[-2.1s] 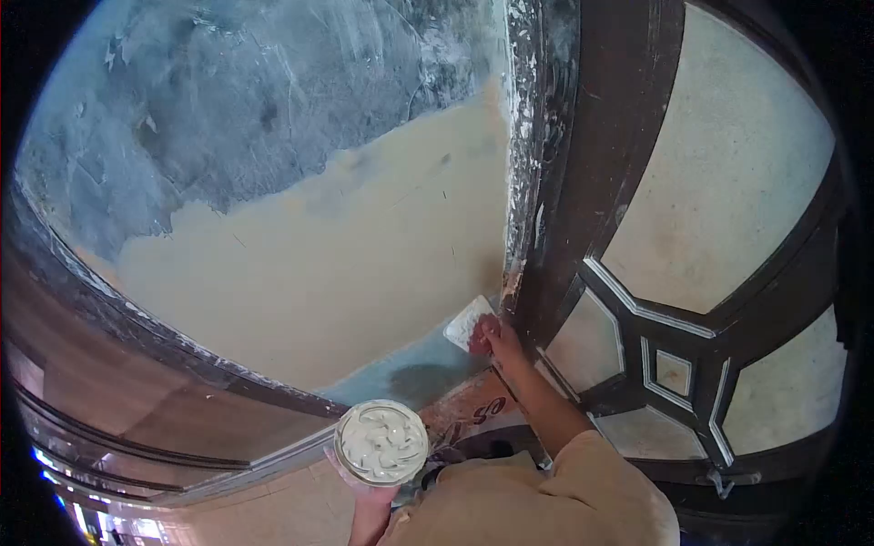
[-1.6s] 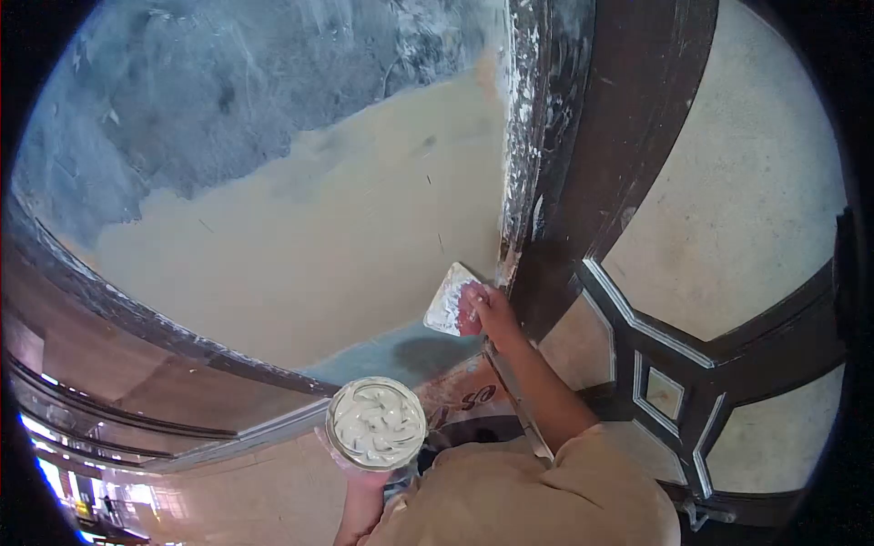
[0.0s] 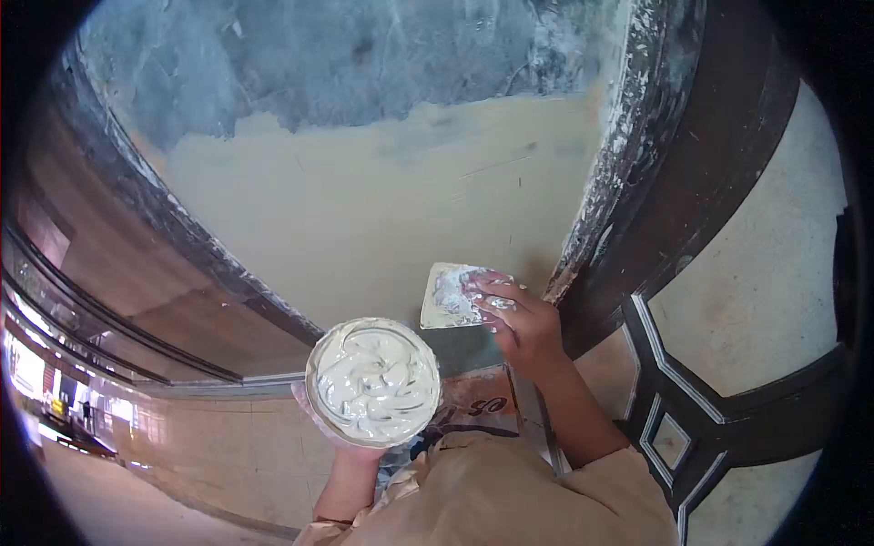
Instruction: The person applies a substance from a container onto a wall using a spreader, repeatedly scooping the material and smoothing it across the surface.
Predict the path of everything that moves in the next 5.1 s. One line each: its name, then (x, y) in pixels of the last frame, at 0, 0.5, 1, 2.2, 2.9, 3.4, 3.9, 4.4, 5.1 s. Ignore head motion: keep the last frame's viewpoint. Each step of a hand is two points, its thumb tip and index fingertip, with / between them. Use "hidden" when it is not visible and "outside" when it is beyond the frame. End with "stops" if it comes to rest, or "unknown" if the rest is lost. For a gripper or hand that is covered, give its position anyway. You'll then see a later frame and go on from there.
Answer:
round tub of white putty: hidden hidden hidden hidden (366, 385) (367, 378) (378, 373) (399, 387) (332, 387)
putty spreader with red grip: (462, 295) (449, 283) (454, 283) (497, 268) (497, 219) (470, 310) (440, 325) (477, 318) (321, 316)
right hand: (494, 321)/(479, 301) (477, 323)/(460, 300) (486, 328)/(464, 304) (509, 269)/(506, 270) (511, 222)/(511, 221) (490, 319)/(487, 314) (464, 351)/(451, 327) (488, 328)/(496, 311) (338, 357)/(326, 360)

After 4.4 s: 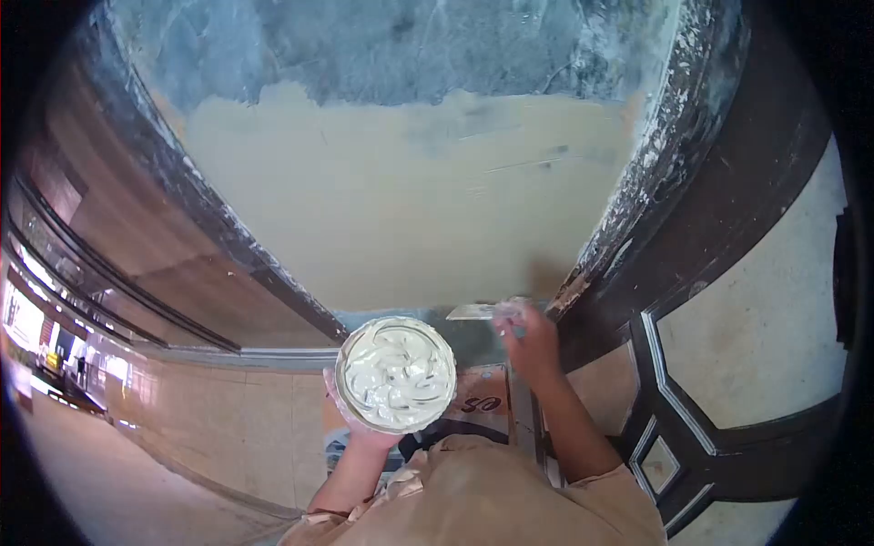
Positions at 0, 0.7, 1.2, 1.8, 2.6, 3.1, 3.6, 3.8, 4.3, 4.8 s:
round tub of white putty: (396, 374) (329, 366) (279, 338) (306, 356) (285, 349) (284, 349) (302, 351) (310, 347) (337, 345) (373, 346)
putty spreader with red grip: (483, 313) (326, 295) (301, 262) (438, 319) (335, 249) (323, 260) (475, 298) (365, 257) (543, 280) (538, 288)
left hand: (323, 371)/(375, 334) (264, 360)/(327, 323) (228, 322)/(283, 303) (258, 322)/(312, 319) (244, 333)/(273, 316) (243, 325)/(285, 314) (272, 347)/(290, 321) (264, 320)/(305, 309) (281, 326)/(323, 304) unknown
right hand: (493, 324)/(503, 309) (339, 338)/(326, 340) (317, 297)/(302, 280) (445, 324)/(456, 326) (353, 242)/(375, 239) (347, 257)/(362, 249) (482, 296)/(496, 297) (390, 257)/(405, 245) (563, 273)/(559, 275) (554, 290)/(551, 287)

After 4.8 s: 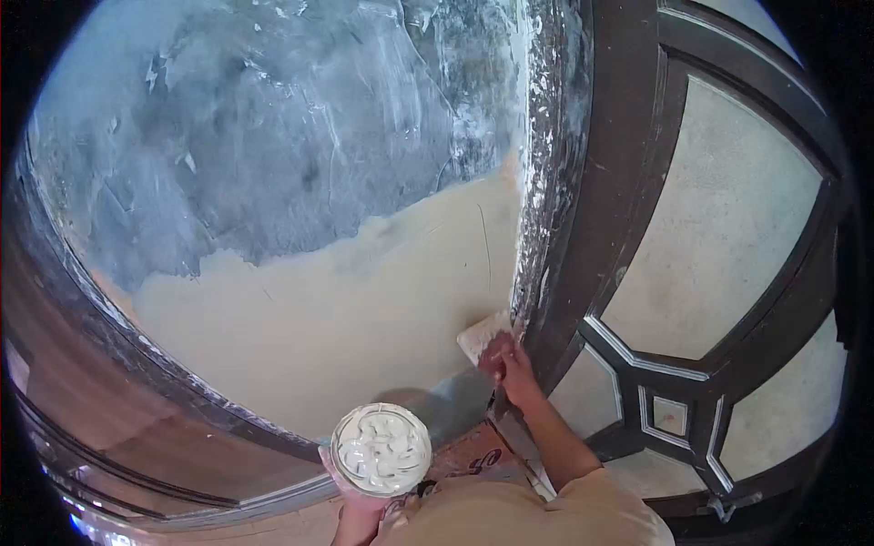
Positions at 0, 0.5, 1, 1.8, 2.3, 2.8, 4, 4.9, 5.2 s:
round tub of white putty: (374, 455) (402, 443) (408, 445) (403, 445) (428, 426) hidden hidden (377, 436) (361, 439)
putty spreader with red grip: (486, 344) (477, 308) (499, 365) (496, 395) (503, 402) (490, 414) (485, 415) (449, 383) (460, 297)
right hand: (501, 339)/(497, 337) (489, 310)/(493, 303) (512, 364)/(510, 363) (480, 386)/(479, 402) (482, 388)/(484, 407) (478, 390)/(472, 408) (474, 385)/(464, 393) (458, 380)/(455, 376) (475, 302)/(475, 294)

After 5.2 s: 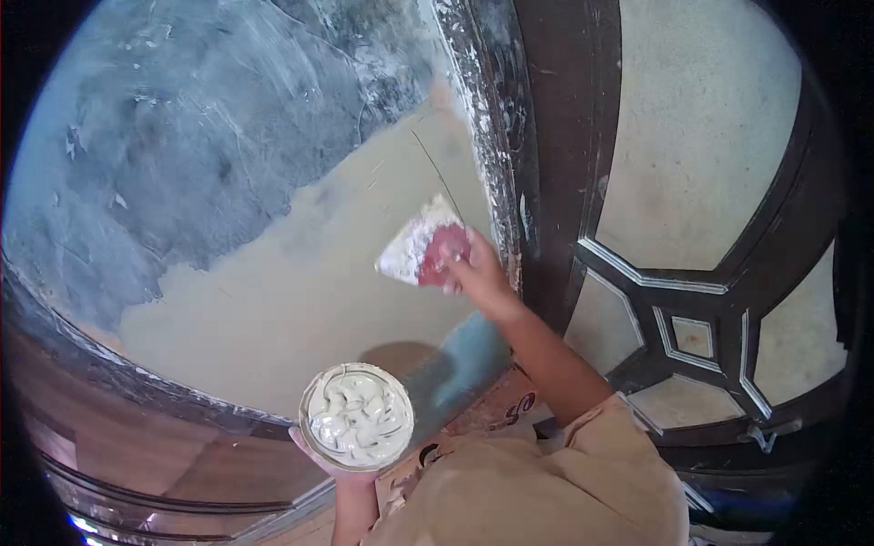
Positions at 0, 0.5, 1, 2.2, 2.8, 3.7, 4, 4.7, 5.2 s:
round tub of white putty: (356, 418) (357, 415) (375, 410) (400, 403) (418, 401) (411, 406) (409, 412) (405, 418) (400, 432)
putty spreader with red grip: (426, 247) (454, 244) (399, 212) (490, 326) (453, 275) (438, 8) (407, 172) (293, 211) (245, 293)
left hand: (291, 430)/(330, 382) (293, 428)/(331, 382) (309, 417)/(351, 373) (335, 410)/(375, 369) (356, 420)/(388, 371) (350, 427)/(377, 375) (346, 433)/(372, 380) (343, 444)/(370, 390) (343, 459)/(367, 404)
right hand: (442, 249)/(444, 240) (464, 240)/(464, 237) (421, 204)/(431, 197) (500, 321)/(501, 318) (467, 272)/(469, 253) (450, 21)/outside (425, 141)/(411, 112) (305, 167)/(284, 154) (235, 247)/(213, 239)

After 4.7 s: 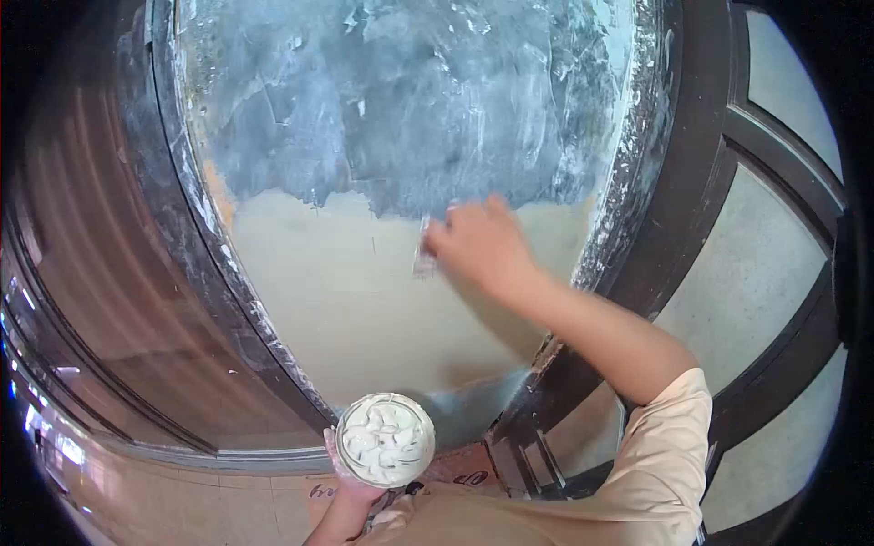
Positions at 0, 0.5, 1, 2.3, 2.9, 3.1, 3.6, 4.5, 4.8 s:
round tub of white putty: (385, 440) (371, 449) (342, 455) (298, 451) (305, 447) (312, 446) (305, 443) (298, 438) (321, 433)
putty spreader with red grip: (426, 248) (360, 275) (333, 153) (359, 399) (315, 422) (325, 440) (320, 446) (413, 357) (457, 294)
left hand: (321, 431)/(369, 404) (309, 443)/(356, 414) (284, 454)/(327, 424) (236, 446)/(284, 415) (236, 449)/(273, 416) (241, 456)/(271, 422) (241, 449)/(281, 419) (238, 438)/(272, 405) (260, 436)/(293, 402)
right hand: (453, 227)/(447, 209) (379, 241)/(368, 223) (338, 119)/(326, 78) (393, 403)/(384, 393) (328, 406)/(330, 381) (330, 417)/(339, 398) (323, 423)/(333, 404) (426, 354)/(431, 352) (475, 288)/(483, 285)

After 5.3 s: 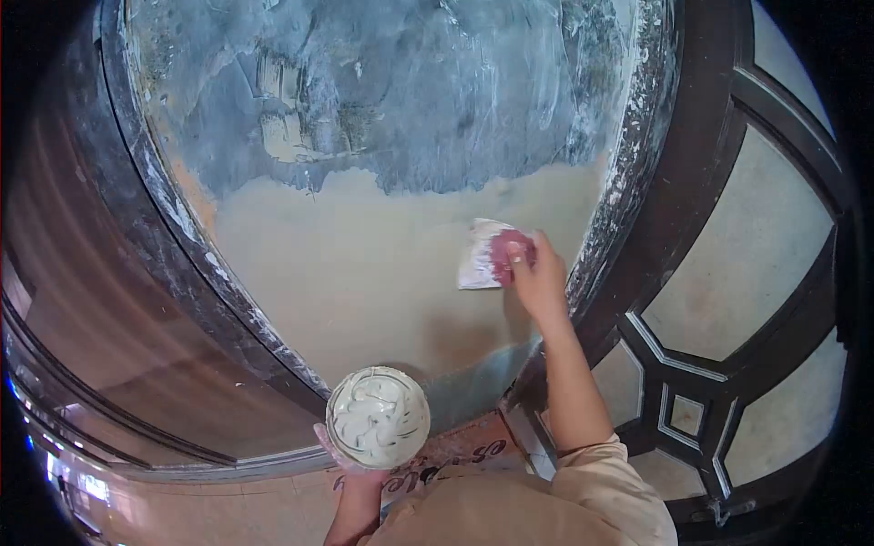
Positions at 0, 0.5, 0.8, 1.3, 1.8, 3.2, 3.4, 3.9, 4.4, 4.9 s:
round tub of white putty: (378, 418) (395, 410) (405, 406) (425, 402) (443, 401) (444, 407) (436, 410) (398, 424) (363, 428) (343, 436)
putty spreader with red grip: (494, 254) (533, 258) (459, 283) (533, 317) (525, 303) (525, 293) (512, 308) (434, 320) (405, 205) (348, 336)
right hand: (509, 250)/(519, 246) (546, 251)/(553, 248) (485, 271)/(491, 259) (549, 308)/(543, 307) (541, 305)/(544, 303) (537, 295)/(538, 289) (522, 307)/(532, 294) (459, 317)/(455, 300) (436, 207)/(440, 183) (366, 329)/(367, 319)

